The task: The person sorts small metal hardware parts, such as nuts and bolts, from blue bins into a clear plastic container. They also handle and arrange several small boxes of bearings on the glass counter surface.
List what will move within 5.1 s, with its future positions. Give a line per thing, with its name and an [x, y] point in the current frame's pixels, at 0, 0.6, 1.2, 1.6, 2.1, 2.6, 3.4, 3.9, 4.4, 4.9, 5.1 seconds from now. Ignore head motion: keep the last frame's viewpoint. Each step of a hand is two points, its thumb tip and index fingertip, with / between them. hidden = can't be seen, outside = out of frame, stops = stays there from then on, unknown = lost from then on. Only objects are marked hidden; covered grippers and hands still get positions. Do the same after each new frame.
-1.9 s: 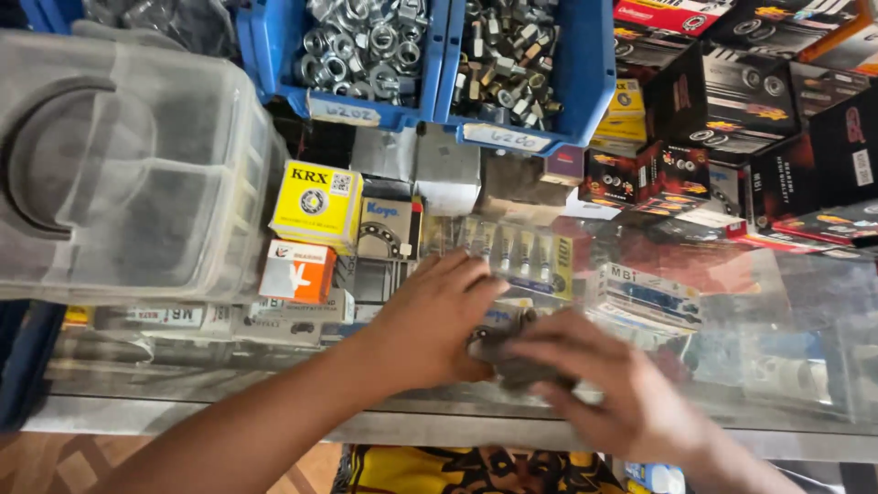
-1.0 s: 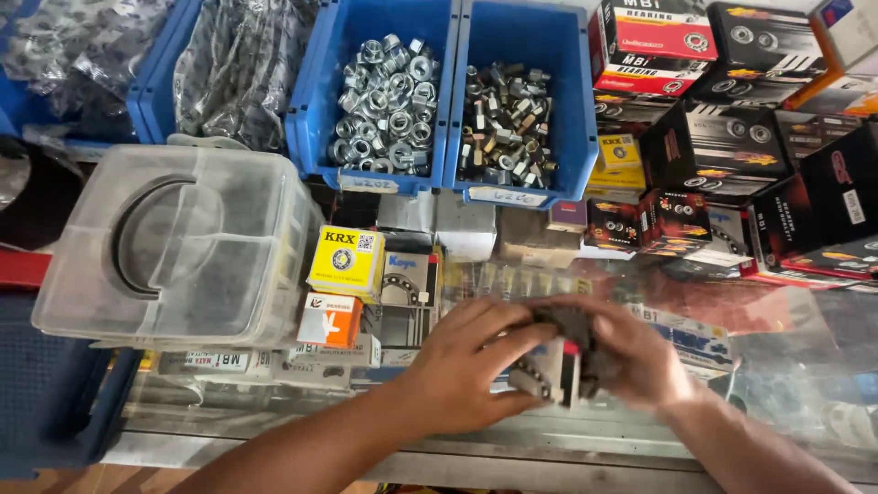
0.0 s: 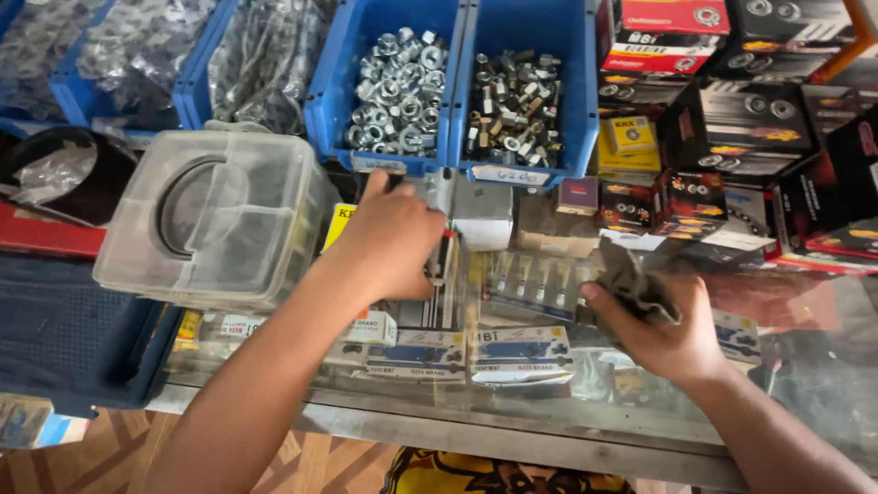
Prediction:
dark grey cleaning rag: [631, 285] [676, 252] [733, 355] [606, 370] [524, 339] [592, 284] [616, 317] [654, 286] [675, 331] [693, 371] [719, 359]
Koyo bearing box: [436, 226] [425, 234] [414, 242] [414, 242] [414, 242] [414, 242] [414, 242] hidden hidden hidden hidden
Koyo bearing box: [745, 217] [747, 205] [703, 281] [552, 326] [535, 298] [523, 315] [463, 260] [430, 229] [431, 242] stops
Koyo bearing box: hidden hidden [723, 226] [723, 226] [723, 226] [723, 226] [723, 226] [723, 226] [697, 272] [674, 316] [598, 380]
left hand: [424, 282]/[417, 245] [469, 297]/[501, 214] [533, 332]/[540, 305] [533, 356]/[553, 293] [519, 361]/[548, 243] [529, 351]/[541, 250] [498, 263]/[533, 220] [396, 272]/[434, 199] [388, 230]/[384, 152] [529, 384]/[536, 344] [570, 406]/[570, 332]
right hand: [594, 296]/[609, 304] [659, 277]/[672, 233] [734, 355]/[729, 301] [622, 385]/[608, 320] [547, 358]/[527, 339] [587, 263]/[576, 251] [623, 275]/[598, 293] [656, 248]/[641, 260] [737, 278]/[770, 201] [688, 370]/[692, 313] [693, 396]/[691, 300]

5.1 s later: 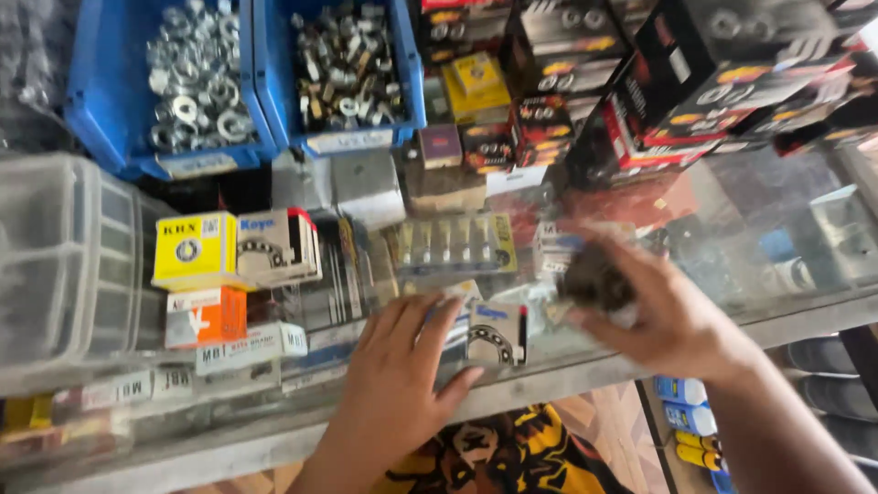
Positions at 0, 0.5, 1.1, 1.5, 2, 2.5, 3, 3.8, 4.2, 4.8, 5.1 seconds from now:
dark grey cleaning rag: [595, 280] [540, 323] [576, 261] [567, 297] [601, 287] [573, 287] [570, 280] [568, 264] [570, 283] [564, 260] [605, 253]
Koyo bearing box: [495, 333] [518, 347] [549, 309] [558, 303] [472, 281] [273, 246] [267, 242] stops
small black and red bearing box: [542, 121] [542, 121] [542, 121] [542, 121] [542, 121] [542, 121] [542, 121] [543, 128] [571, 237] [566, 261] [618, 301]
left hand: [478, 367]/[457, 295] [552, 381]/[524, 301] [554, 354]/[519, 298] [562, 339]/[544, 290] [420, 318]/[456, 252] [227, 275]/[264, 219] [213, 269]/[252, 203] [525, 165]/[524, 99] [581, 244]/[543, 194] [568, 297]/[583, 221] [602, 297]/[613, 287]
right hand: [582, 322]/[560, 230] [576, 346]/[547, 333] [580, 238]/[558, 228] [551, 323]/[552, 316] [602, 289]/[604, 299] [569, 296]/[595, 298] [565, 290]/[593, 293] [566, 280]/[566, 253] [574, 302]/[570, 267] [565, 282]/[560, 205] [576, 277]/[578, 268]

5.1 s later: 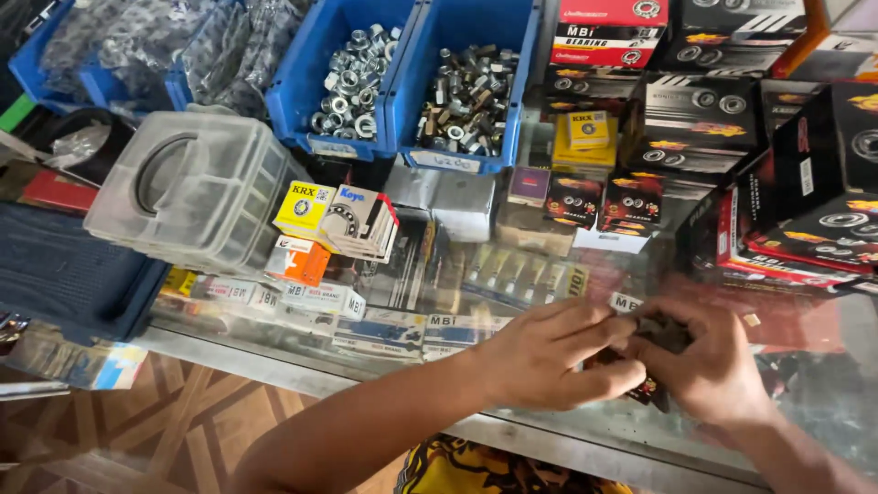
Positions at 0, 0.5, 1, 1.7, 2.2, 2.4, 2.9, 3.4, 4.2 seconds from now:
dark grey cleaning rag: [664, 332] [645, 339] [638, 316] [622, 328] [710, 328] [684, 359] [673, 358] [642, 345] [627, 343]
small black and red bearing box: [628, 368] [458, 281] [420, 244] [420, 237] [420, 237] [420, 237] [420, 237] hidden hidden
small black and red bearing box: [632, 203] [632, 203] [632, 203] [632, 198] [677, 303] [656, 325] [616, 330] [423, 234] [429, 236]
left hand: [626, 364]/[635, 356] [447, 306]/[460, 256] [403, 270]/[409, 230] [609, 232]/[631, 165] [653, 339]/[659, 240] [636, 341]/[657, 273] [588, 339]/[608, 295] [397, 247]/[417, 219] [407, 255]/[422, 224]
right hand: [623, 344]/[630, 336] [619, 322]/[628, 328] [610, 323]/[624, 294] [611, 341]/[612, 309] [730, 263]/[693, 256] [687, 283]/[649, 294] [661, 322]/[665, 343] [616, 347]/[632, 361] [605, 344]/[625, 345]

